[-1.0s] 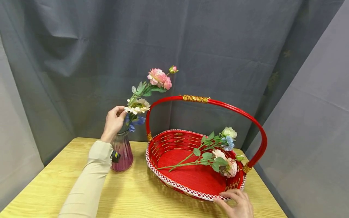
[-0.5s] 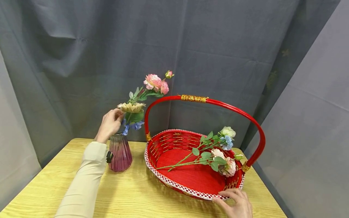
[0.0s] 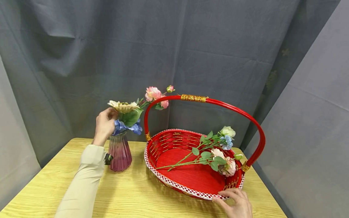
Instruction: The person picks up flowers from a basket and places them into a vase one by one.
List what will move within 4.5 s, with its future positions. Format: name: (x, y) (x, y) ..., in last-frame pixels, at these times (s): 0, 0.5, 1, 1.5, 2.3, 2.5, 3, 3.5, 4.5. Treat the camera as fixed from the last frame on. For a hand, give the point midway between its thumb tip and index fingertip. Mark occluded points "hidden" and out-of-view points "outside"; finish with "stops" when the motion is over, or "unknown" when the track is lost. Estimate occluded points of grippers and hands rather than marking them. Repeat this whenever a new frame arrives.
left hand: (124, 114) (123, 106) (133, 103) (159, 115) (184, 133) (191, 139) (198, 150) (204, 154) (200, 162)

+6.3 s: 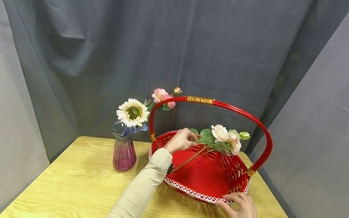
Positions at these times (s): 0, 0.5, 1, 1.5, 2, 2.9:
pale peach rose spray with bud: (215, 141) (212, 142) (200, 136) (185, 124) (173, 111) (157, 84)
left hand: (201, 143) (198, 143) (186, 141) (175, 134) (166, 124) (153, 102)

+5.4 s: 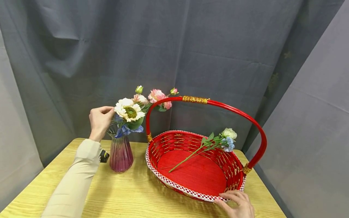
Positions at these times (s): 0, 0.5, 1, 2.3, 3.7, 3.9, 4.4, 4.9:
left hand: (122, 108) (124, 102) (130, 100) (175, 118) (199, 145) (197, 147) (196, 152) (197, 154)

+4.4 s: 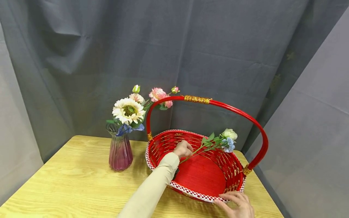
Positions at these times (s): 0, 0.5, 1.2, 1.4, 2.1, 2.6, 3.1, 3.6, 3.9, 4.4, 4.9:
cream white rose stem: (214, 141) (212, 141) (211, 124) (211, 123) (214, 125) (205, 132) (194, 133) (185, 130) (179, 122) (169, 106) (154, 78)
left hand: (196, 152) (197, 154) (199, 143) (200, 141) (197, 141) (184, 147) (173, 150) (165, 148) (161, 141) (151, 129) (138, 110)

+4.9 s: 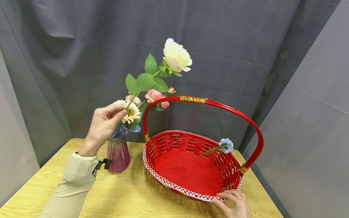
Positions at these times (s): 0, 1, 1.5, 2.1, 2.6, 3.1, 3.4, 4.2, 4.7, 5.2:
cream white rose stem: (148, 79) (131, 67) (131, 70) (120, 68) (124, 90) (125, 101) stops
left hand: (134, 111) (126, 100) (124, 100) (122, 102) (122, 112) (118, 109) (121, 107) (146, 113) (164, 120) (181, 126)

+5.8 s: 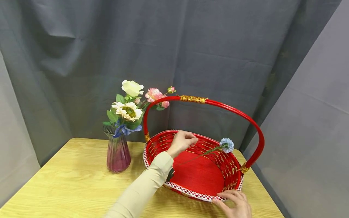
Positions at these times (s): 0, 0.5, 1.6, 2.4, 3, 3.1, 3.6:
light blue carnation stem: (224, 146) (224, 146) (224, 146) (232, 136) (231, 137) (230, 136) (224, 125)
left hand: (202, 140) (204, 148) (203, 157) (203, 143) (198, 143) (197, 143) (191, 137)

